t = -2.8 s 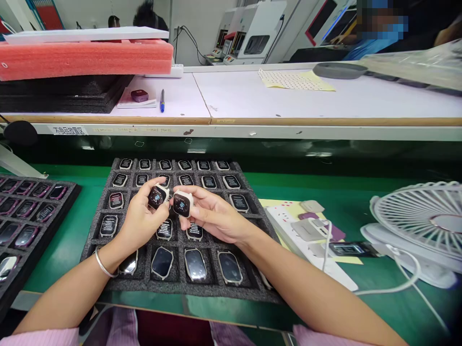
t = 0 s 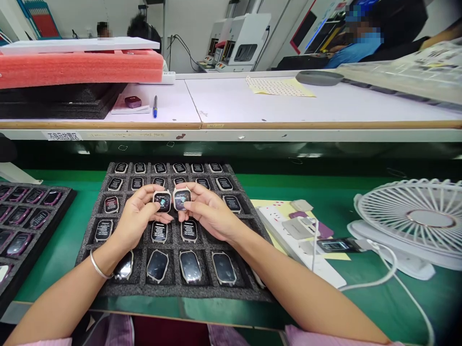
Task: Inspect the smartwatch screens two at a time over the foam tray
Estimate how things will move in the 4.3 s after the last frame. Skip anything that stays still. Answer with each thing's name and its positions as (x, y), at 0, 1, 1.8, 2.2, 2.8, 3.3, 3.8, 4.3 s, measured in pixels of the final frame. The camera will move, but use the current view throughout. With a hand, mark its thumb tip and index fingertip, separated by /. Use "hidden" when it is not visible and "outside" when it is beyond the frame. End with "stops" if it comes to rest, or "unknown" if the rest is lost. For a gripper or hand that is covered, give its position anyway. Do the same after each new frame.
silver smartwatch body: (162, 202) (162, 201) (165, 205) (164, 203) (163, 201) hidden (166, 218) (155, 185)
silver smartwatch body: (182, 200) (182, 200) (184, 201) (183, 201) (182, 199) (188, 200) hidden (183, 186)
right hand: (181, 205)/(176, 189) (179, 211)/(176, 190) (179, 202)/(177, 193) (180, 207)/(177, 191) (181, 207)/(177, 190) (188, 221)/(181, 185) unknown

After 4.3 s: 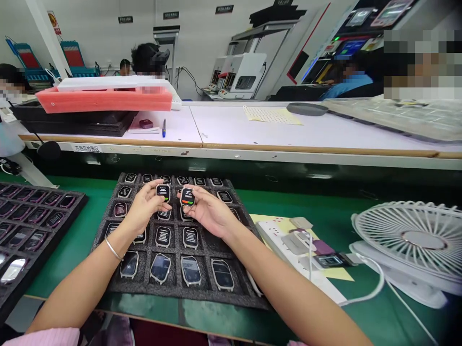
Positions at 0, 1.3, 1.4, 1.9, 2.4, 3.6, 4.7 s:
silver smartwatch body: (163, 193) (170, 201) (169, 201) (169, 201) (170, 202) (170, 197) (216, 243)
left hand: (166, 198)/(163, 182) (171, 198)/(170, 192) (170, 197)/(170, 192) (170, 197)/(169, 192) (171, 198)/(171, 193) (180, 211)/(171, 185) (120, 240)/(116, 230)
right hand: (189, 192)/(186, 188) (187, 205)/(184, 191) (187, 206)/(184, 191) (187, 206)/(184, 191) (186, 203)/(184, 191) (192, 208)/(186, 188) (232, 271)/(219, 253)

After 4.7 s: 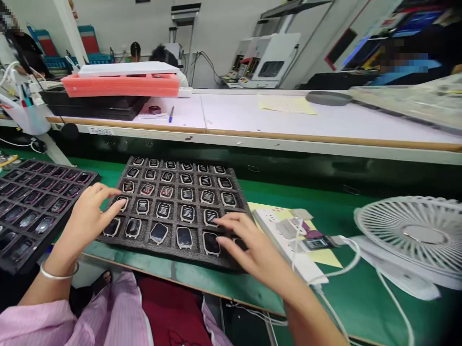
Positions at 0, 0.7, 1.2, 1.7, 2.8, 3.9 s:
silver smartwatch body: (112, 227) (103, 218) (141, 177) (161, 174) stops
silver smartwatch body: (133, 228) (130, 229) (170, 191) (176, 176) stops
left hand: (126, 203)/(124, 198) (109, 222)/(111, 213) (156, 183)/(154, 174) (168, 182)/(167, 170) stops
right hand: (218, 235)/(210, 222) (127, 233)/(138, 225) (166, 189)/(165, 186) (179, 180)/(175, 171) stops

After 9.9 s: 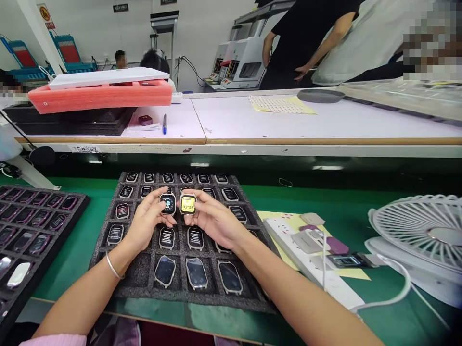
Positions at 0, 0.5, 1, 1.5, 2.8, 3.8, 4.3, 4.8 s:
silver smartwatch body: (167, 204) (170, 208) (171, 208) (171, 207) (174, 210) (172, 208) (163, 207) (144, 206)
silver smartwatch body: (188, 204) (189, 205) (189, 206) (189, 206) (193, 206) (191, 204) (197, 224) (203, 229)
left hand: (168, 201)/(166, 189) (171, 211)/(169, 198) (172, 212)/(170, 199) (174, 210)/(170, 198) (175, 210)/(175, 200) (175, 211)/(172, 196) unknown
right hand: (191, 203)/(184, 192) (188, 213)/(184, 196) (187, 210)/(184, 197) (187, 214)/(183, 196) (188, 210)/(187, 196) (190, 213)/(186, 195) (197, 250)/(188, 208) (213, 266)/(189, 205)

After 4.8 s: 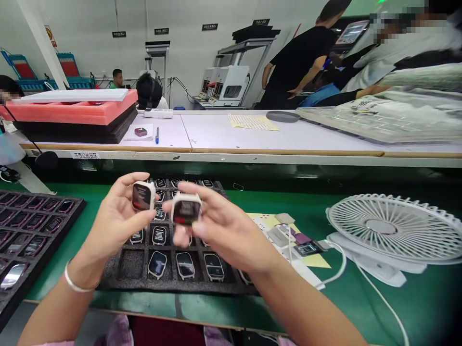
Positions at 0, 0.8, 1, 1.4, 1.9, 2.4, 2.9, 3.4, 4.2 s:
silver smartwatch body: (143, 196) (158, 201) (159, 200) (158, 201) (158, 201) (158, 202) (158, 203) (158, 203) (162, 206)
silver smartwatch body: (186, 210) (175, 200) (175, 200) (174, 201) (173, 201) (173, 202) (173, 202) (173, 203) (177, 205)
left hand: (157, 211)/(147, 177) (163, 207)/(159, 188) (164, 208)/(160, 188) (164, 210)/(159, 190) (165, 211)/(159, 192) (164, 211)/(160, 193) (164, 212)/(160, 193) (164, 212)/(160, 193) (162, 208)/(163, 195)
right hand: (192, 234)/(176, 194) (178, 211)/(174, 192) (177, 211)/(173, 193) (175, 211)/(171, 193) (176, 212)/(171, 193) (173, 211)/(170, 194) (172, 211)/(170, 194) (172, 211)/(170, 194) (172, 207)/(172, 197)

